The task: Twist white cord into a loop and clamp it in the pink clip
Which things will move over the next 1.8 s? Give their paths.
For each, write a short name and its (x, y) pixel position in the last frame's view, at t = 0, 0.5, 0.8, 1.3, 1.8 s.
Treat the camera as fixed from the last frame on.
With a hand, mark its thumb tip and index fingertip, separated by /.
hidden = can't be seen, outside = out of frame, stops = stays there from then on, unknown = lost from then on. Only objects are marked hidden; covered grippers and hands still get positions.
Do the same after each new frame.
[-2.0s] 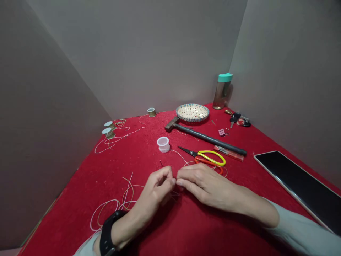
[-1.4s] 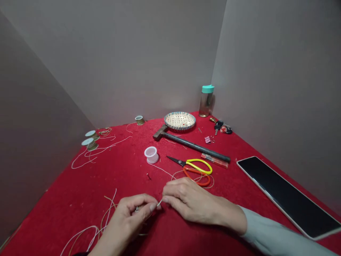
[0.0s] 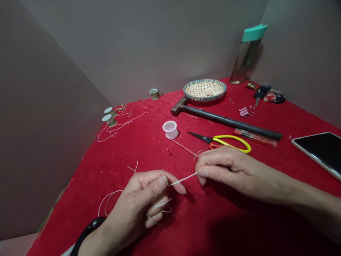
white cord strands: (182, 180) (186, 179) (185, 174) (182, 172) (175, 166)
yellow and orange scissors: (223, 144) (223, 144) (223, 144) (223, 144) (216, 143)
left hand: (170, 172)/(185, 194) (175, 180)/(184, 196) (181, 174)/(183, 182) (180, 173)/(180, 183) (171, 167)/(173, 177)
right hand: (195, 168)/(207, 187) (196, 172)/(204, 189) (193, 171)/(197, 181) (218, 141)/(213, 136) (225, 144)/(221, 144)

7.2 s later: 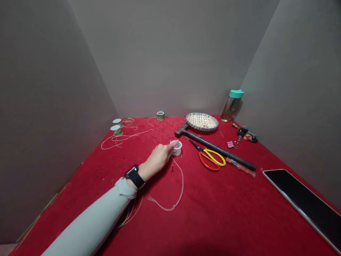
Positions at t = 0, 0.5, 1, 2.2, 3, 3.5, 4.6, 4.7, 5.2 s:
white cord strands: (129, 212) (130, 210) hidden (147, 213) (158, 205) (162, 205) (195, 223) (196, 224) (189, 222)
left hand: (178, 153)/(178, 147) (178, 152)/(177, 146) (172, 148)/(175, 142) (160, 151)/(180, 144) (152, 155)/(184, 158) (160, 162)/(176, 164) (191, 212)/(190, 227) (192, 212)/(192, 229) (200, 230)/(195, 244)

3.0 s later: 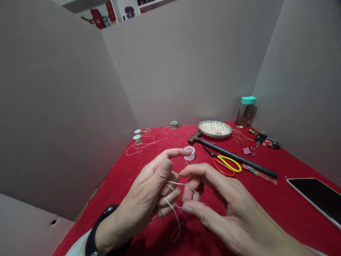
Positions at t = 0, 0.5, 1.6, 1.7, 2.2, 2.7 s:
white cord strands: (177, 184) (179, 186) (202, 197) (202, 198) (198, 197) (192, 189)
left hand: (172, 152)/(194, 155) (177, 158)/(188, 160) (199, 191)/(200, 204) (200, 191)/(201, 205) (206, 203)/(203, 212) (193, 180)/(197, 195)
right hand: (185, 198)/(179, 182) (192, 190)/(183, 191) (209, 191)/(204, 186) (208, 192)/(203, 188) (205, 196)/(197, 198) (198, 174)/(195, 188)

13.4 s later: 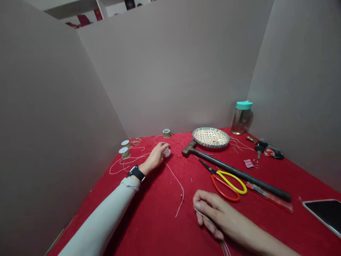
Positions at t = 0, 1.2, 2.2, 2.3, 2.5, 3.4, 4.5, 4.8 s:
white cord strands: (208, 219) (193, 213) (193, 223) (193, 223) (190, 222) (186, 232) (184, 242) (182, 241)
white cord spool: (166, 151) (152, 139) stops
left hand: (171, 153)/(172, 147) (188, 189)/(188, 192) (187, 203)/(185, 197) (190, 204)/(186, 198) (189, 204)/(183, 199) (190, 202)/(189, 209) (188, 204)/(188, 220) (188, 203)/(188, 222)
right hand: (190, 200)/(197, 214) (183, 193)/(185, 202) (178, 189)/(180, 194) (178, 188)/(180, 194) (178, 189)/(180, 195) (178, 189)/(181, 199) (181, 201)/(183, 199) (180, 200)/(183, 198)

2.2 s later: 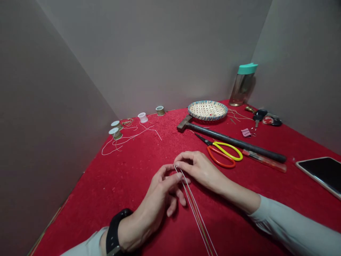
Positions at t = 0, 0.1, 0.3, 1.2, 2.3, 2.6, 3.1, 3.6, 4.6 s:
white cord strands: (188, 191) (188, 190) (185, 190) (181, 199) (179, 207) (177, 206) (174, 204) (173, 194) (186, 225)
left hand: (181, 173)/(180, 168) (185, 174)/(181, 170) (183, 174)/(178, 171) (184, 172)/(184, 179) (183, 175)/(183, 188) (183, 174)/(183, 190) (180, 176)/(179, 191) (181, 165)/(177, 183) (199, 180)/(193, 192)
right hand: (172, 162)/(174, 167) (172, 161)/(174, 166) (172, 162)/(175, 168) (172, 162)/(175, 171) (176, 173)/(178, 171) (175, 172)/(178, 170) (174, 167)/(175, 165) (174, 159)/(176, 159) (187, 173)/(187, 178)

